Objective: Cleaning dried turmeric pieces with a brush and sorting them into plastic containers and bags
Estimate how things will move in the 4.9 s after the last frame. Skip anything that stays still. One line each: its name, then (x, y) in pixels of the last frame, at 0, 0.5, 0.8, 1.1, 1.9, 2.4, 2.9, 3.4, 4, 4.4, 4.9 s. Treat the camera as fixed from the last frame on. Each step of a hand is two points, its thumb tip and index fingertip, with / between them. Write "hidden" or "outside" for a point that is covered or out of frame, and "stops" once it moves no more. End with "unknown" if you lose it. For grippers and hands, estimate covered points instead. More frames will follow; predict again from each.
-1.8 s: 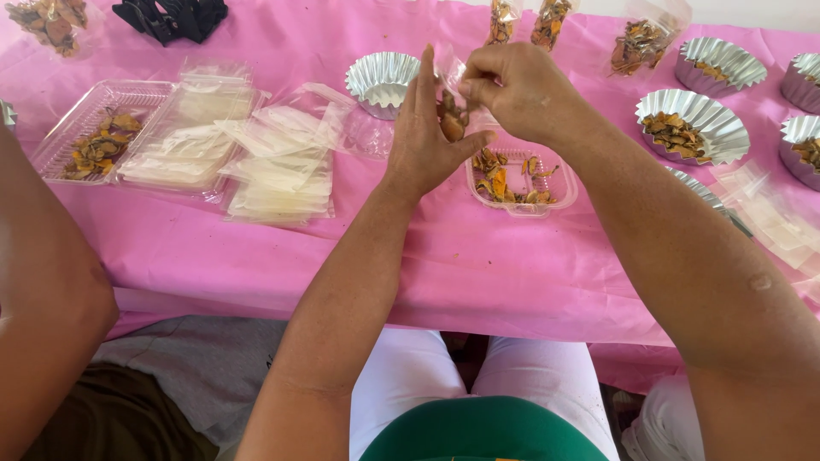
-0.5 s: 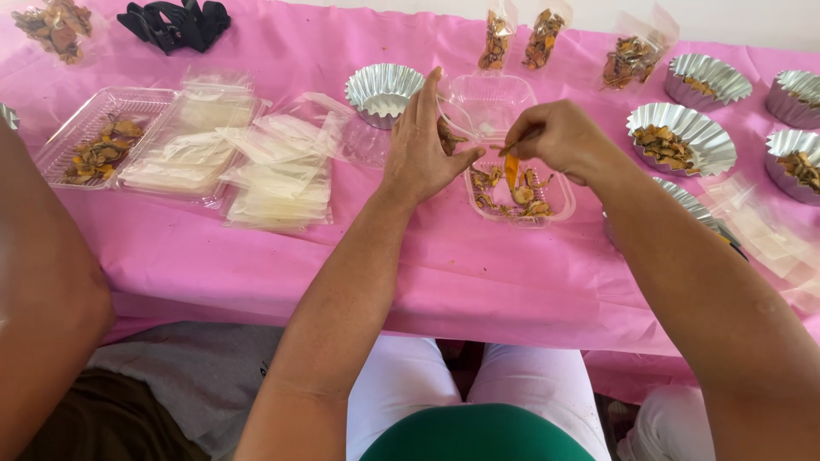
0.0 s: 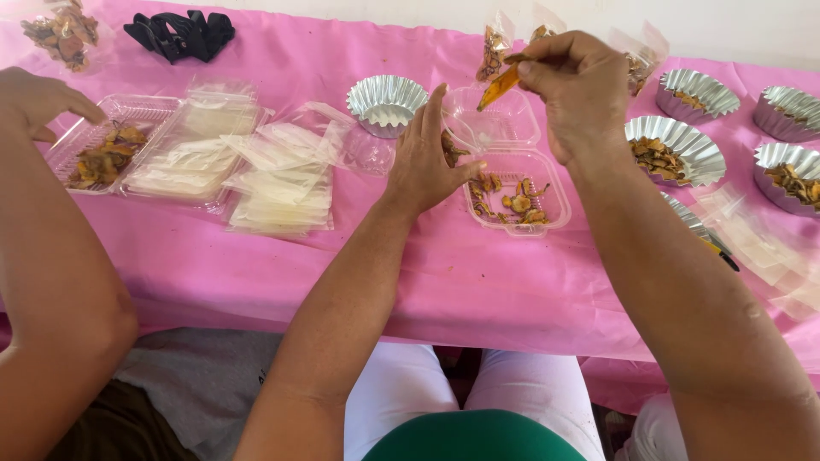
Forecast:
long orange turmeric slice: (500, 86) (465, 138) (460, 109) hidden hidden hidden hidden hidden hidden hidden hidden
pinch of dried turmeric pieces: hidden hidden hidden hidden hidden (495, 200) (509, 154) (462, 91) (466, 111) hidden hidden
right hand: (517, 72)/(523, 53) (477, 121)/(469, 122) (477, 97)/(468, 104) (452, 135)/(448, 123) (510, 203)/(499, 185) (492, 213)/(478, 186) (505, 168)/(495, 157) (460, 103)/(451, 89) (469, 124)/(456, 105) (467, 100)/(452, 90) (458, 155)/(446, 148)

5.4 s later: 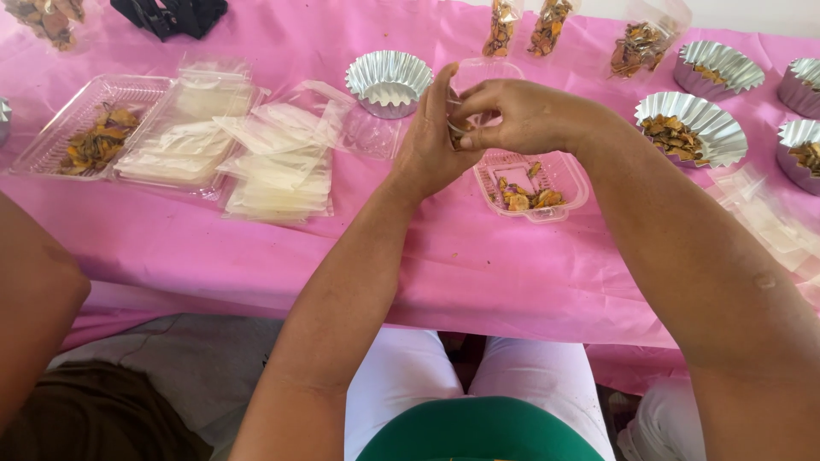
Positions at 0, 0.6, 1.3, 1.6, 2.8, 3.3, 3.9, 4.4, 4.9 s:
small clear zip bag of turmeric: (457, 124) (457, 126) (459, 120) (458, 128) (412, 100) (421, 108) (431, 114) (436, 119) (439, 119)
pinch of dried turmeric pieces: hidden (505, 192) (456, 97) hidden hidden hidden hidden hidden hidden
clump of dried turmeric slices: hidden hidden hidden hidden hidden hidden (534, 193) (534, 193) (518, 187)
left hand: (484, 135)/(454, 66) (493, 146)/(430, 54) (493, 147)/(422, 50) (489, 144)/(421, 53) (445, 104)/(345, 36) (458, 118)/(364, 37) (462, 125)/(382, 39) (471, 128)/(391, 42) (472, 135)/(396, 43)
right hand: (461, 142)/(443, 128) (517, 202)/(503, 195) (462, 80)/(467, 64) (443, 97)/(479, 131) (463, 167)/(458, 170) (471, 138)/(464, 155) (493, 57)/(483, 66) (524, 191)/(521, 169) (518, 189)/(511, 192)

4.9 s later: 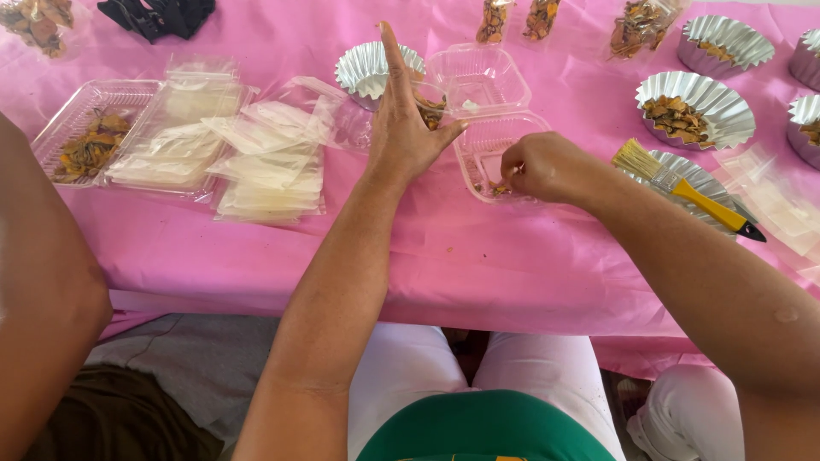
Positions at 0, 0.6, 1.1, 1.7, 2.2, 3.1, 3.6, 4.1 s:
clump of dried turmeric slices: (515, 177) (506, 172) (491, 45) (433, 90) (430, 92) hidden hidden hidden
right hand: (517, 178)/(509, 181) (508, 174)/(505, 178) (491, 39)/(493, 33) (454, 77)/(435, 70) (433, 45)/(442, 63) (505, 183)/(491, 178) (497, 189)/(497, 188) (506, 162)/(495, 163)

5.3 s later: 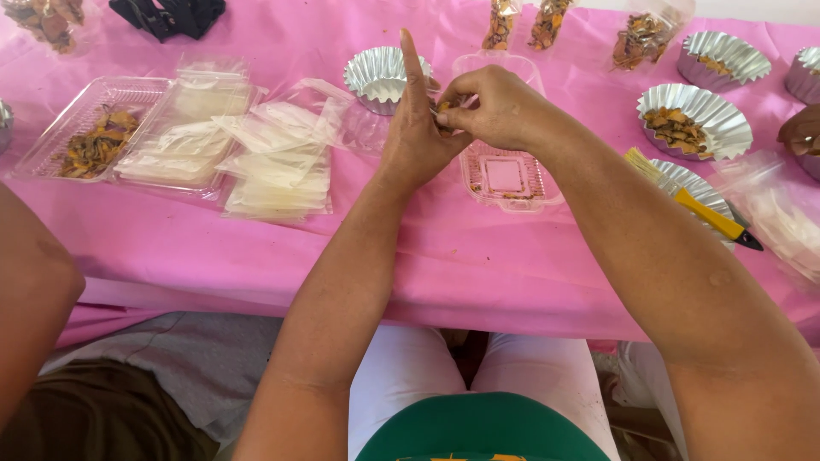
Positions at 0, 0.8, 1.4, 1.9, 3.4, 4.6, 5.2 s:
small clear zip bag of turmeric: (447, 115) (496, 88) (507, 87) (485, 101) (489, 95) (490, 112) (483, 118)
left hand: (474, 120)/(400, 40) (451, 103)/(449, 82) (446, 122)/(452, 93) (442, 128)/(433, 90) (443, 115)/(449, 117) (473, 118)/(466, 84) (468, 109)/(468, 105)
right hand: (439, 119)/(438, 121) (545, 77)/(536, 64) (566, 59)/(561, 55) (530, 90)/(530, 97) (534, 103)/(529, 87) (513, 115)/(490, 109) (506, 123)/(501, 115)

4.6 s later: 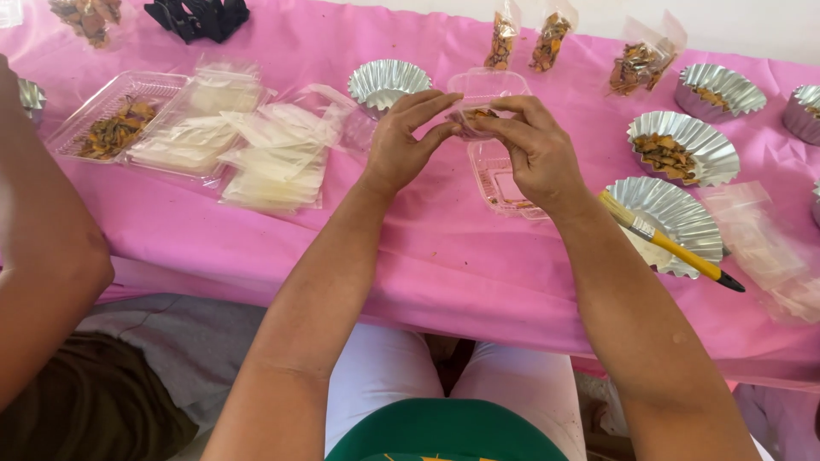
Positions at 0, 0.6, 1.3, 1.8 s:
left hand: (461, 125)/(455, 93) (455, 116)/(454, 112) (491, 88)/(494, 79) (507, 76)/(510, 78)
right hand: (496, 123)/(474, 117) (488, 130)/(483, 122) (513, 122)/(505, 109) (524, 118)/(514, 107)

